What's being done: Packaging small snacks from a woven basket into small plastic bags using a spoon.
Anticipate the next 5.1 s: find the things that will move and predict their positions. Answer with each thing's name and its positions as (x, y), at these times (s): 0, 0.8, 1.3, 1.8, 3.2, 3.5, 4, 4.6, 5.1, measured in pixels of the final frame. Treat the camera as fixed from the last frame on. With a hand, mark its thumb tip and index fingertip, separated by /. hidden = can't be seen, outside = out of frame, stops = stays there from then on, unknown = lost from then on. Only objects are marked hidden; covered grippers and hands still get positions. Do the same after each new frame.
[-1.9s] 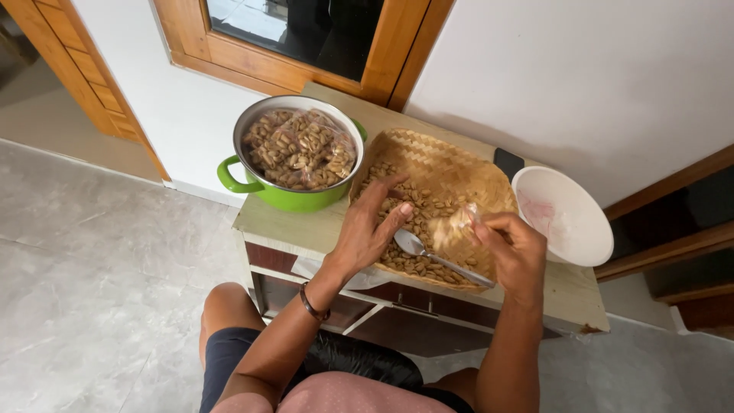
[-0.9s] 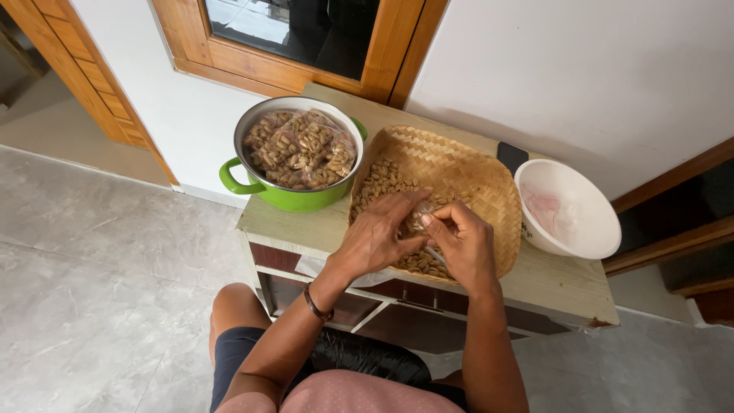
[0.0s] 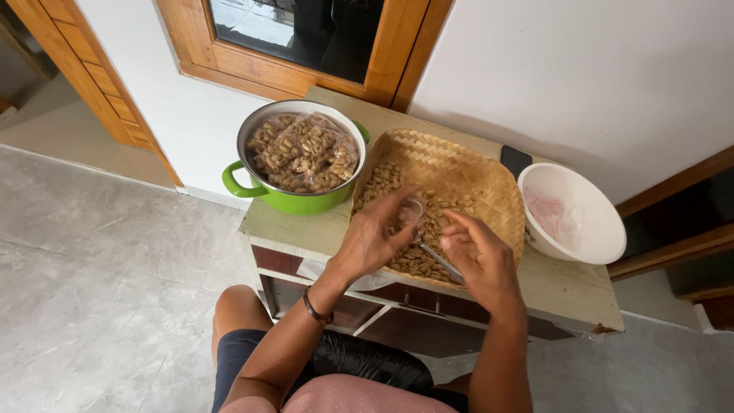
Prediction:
metal spoon: (437, 257) (478, 243) (463, 263) (459, 249) (472, 226) (448, 232) (463, 236) (460, 217) (475, 229)
small clear plastic bag of snacks: (405, 216) (395, 204) (398, 206) (399, 207) (399, 205) (398, 206) (398, 206) (409, 220) (407, 218)
left hand: (423, 229)/(422, 187) (414, 213)/(405, 175) (417, 216)/(406, 178) (419, 217)/(412, 178) (417, 216)/(408, 178) (417, 215)/(408, 177) (416, 214)/(407, 174) (415, 237)/(420, 186) (414, 231)/(419, 185)
right hand: (441, 240)/(446, 214) (524, 253)/(518, 246) (500, 266)/(484, 267) (497, 260)/(483, 256) (508, 238)/(496, 232) (474, 245)/(462, 243) (517, 251)/(506, 247) (514, 225)/(497, 224) (546, 249)/(525, 244)

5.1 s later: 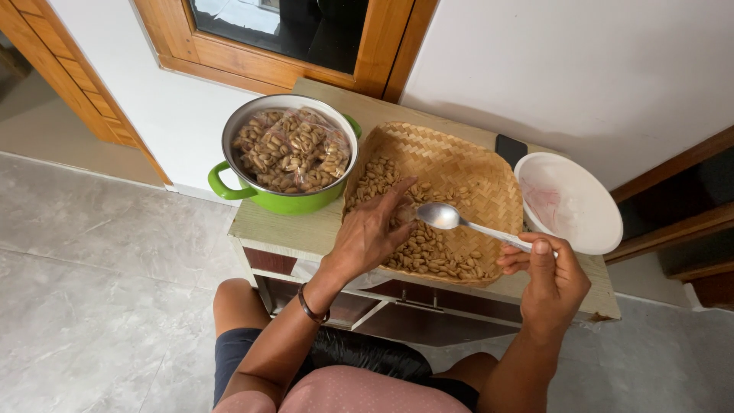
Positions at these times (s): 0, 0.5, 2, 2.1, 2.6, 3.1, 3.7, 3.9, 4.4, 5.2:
metal spoon: (474, 226) (457, 238) (463, 222) (464, 221) (477, 254) (475, 249) (474, 249) (476, 249) (498, 258) (498, 258)
left hand: (411, 227)/(414, 179) (407, 223)/(406, 181) (408, 234)/(415, 182) (408, 233)/(412, 181) (410, 234)/(415, 186) stops
right hand: (545, 242)/(523, 237) (519, 234)/(504, 236) (525, 245)/(508, 239) (531, 247)/(512, 241) (529, 250)/(518, 256) (522, 255)/(512, 256) (518, 255)/(513, 254) (520, 255)/(516, 253) (550, 255)/(546, 255) (413, 229)/(415, 213)

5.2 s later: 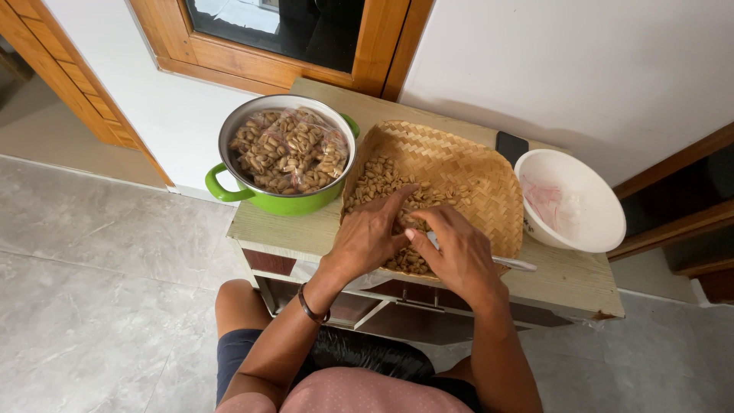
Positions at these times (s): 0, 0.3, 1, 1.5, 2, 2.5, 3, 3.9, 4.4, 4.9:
left hand: (410, 237)/(413, 190) (408, 235)/(415, 189) (406, 239)/(418, 195) (407, 239)/(418, 195) (411, 241)/(420, 194) (423, 247)/(419, 215) (414, 244)/(414, 220) (413, 245)/(418, 218) (413, 242)/(413, 216) (415, 239)/(412, 211)
right hand: (410, 229)/(413, 213) (407, 226)/(411, 209) (408, 227)/(413, 212) (407, 228)/(411, 217) (417, 225)/(418, 233) (449, 215)/(443, 225) (426, 232)/(435, 207) (429, 233)/(443, 228) (429, 235)/(435, 225) (434, 234)/(457, 231)

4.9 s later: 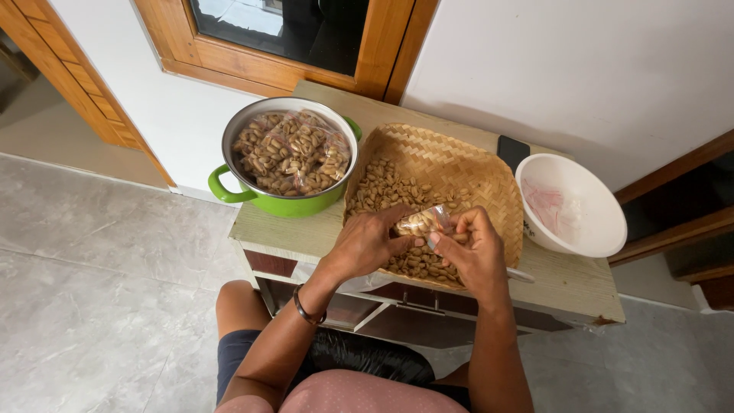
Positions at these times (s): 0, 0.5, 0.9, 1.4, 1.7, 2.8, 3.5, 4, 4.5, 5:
small clear plastic bag of snacks: (422, 223) (420, 224) (419, 224) (419, 220) (413, 224) (465, 208) (425, 223) (311, 148) (324, 148) hidden
left hand: (417, 241)/(415, 213) (417, 243)/(415, 216) (418, 241)/(415, 217) (416, 241)/(411, 214) (420, 242)/(418, 212) (410, 215)/(417, 207) (423, 228)/(434, 207) (309, 143)/(310, 155) (324, 143)/(317, 123) (345, 155)/(341, 127)
right hand: (436, 236)/(459, 233) (427, 239)/(433, 221) (427, 234)/(436, 223) (452, 223)/(458, 221) (431, 217)/(432, 210) (481, 211)/(480, 215) (444, 226)/(441, 216) (524, 252)/(524, 239) (559, 267)/(559, 257) (618, 234)/(617, 225)

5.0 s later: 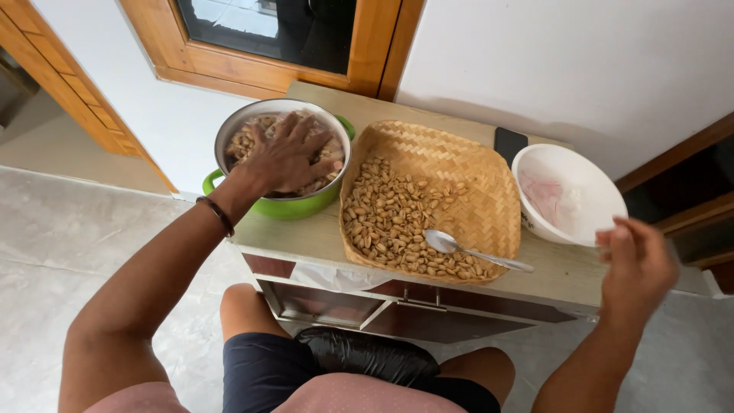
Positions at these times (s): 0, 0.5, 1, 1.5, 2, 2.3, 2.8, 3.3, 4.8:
small empty clear plastic bag: hidden hidden (554, 208) (578, 191) (587, 184) (572, 187) (451, 229) (448, 197) (430, 221)
left hand: (339, 160)/(334, 131) (338, 160)/(333, 131) (340, 159)/(334, 130) (342, 158)/(334, 130) (342, 159)/(335, 131) (330, 136)/(332, 118) (442, 220)/(448, 225) (429, 208)/(427, 206) (436, 219)/(440, 230)
right hand: (619, 228)/(617, 219) (541, 199)/(532, 196) (556, 220)/(549, 206) (595, 169)/(591, 172) (609, 158)/(605, 166) (588, 158)/(587, 163) (457, 198)/(452, 198) (462, 218)/(459, 206) (434, 234)/(432, 223)

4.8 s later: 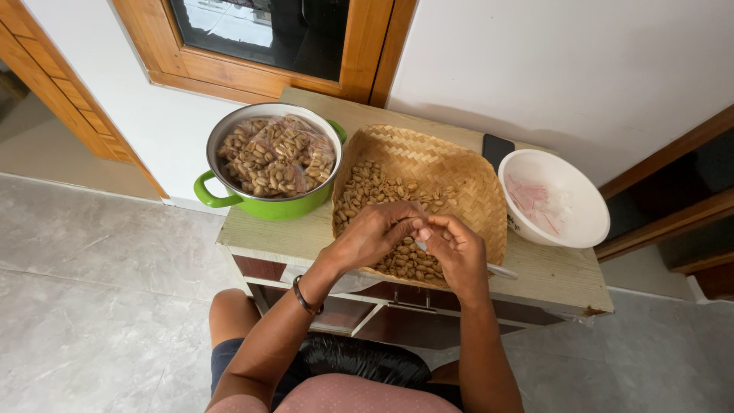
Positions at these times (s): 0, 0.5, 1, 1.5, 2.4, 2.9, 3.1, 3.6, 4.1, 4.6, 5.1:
small empty clear plastic bag: (417, 218) (418, 228) (420, 231) (420, 229) (420, 229) (414, 231) (412, 232) (412, 235) (412, 234) (411, 234) (418, 224)
left hand: (422, 216)/(427, 226) (421, 219)/(426, 229) (421, 220)/(425, 231) (422, 225)/(426, 230) (411, 229)/(404, 237) (404, 226)/(397, 237) (404, 226)/(393, 237) (414, 252)/(436, 220) (412, 244)/(434, 219) (412, 226)/(423, 207) (422, 242)/(428, 203)
right hand: (422, 231)/(420, 221) (424, 233)/(418, 227) (423, 238)/(420, 231) (424, 239)/(420, 231) (427, 234)/(423, 231) (410, 246)/(412, 240) (410, 247)/(414, 242) (422, 246)/(425, 248) (424, 245)/(419, 238) (428, 235)/(428, 238) (428, 233)/(429, 230)

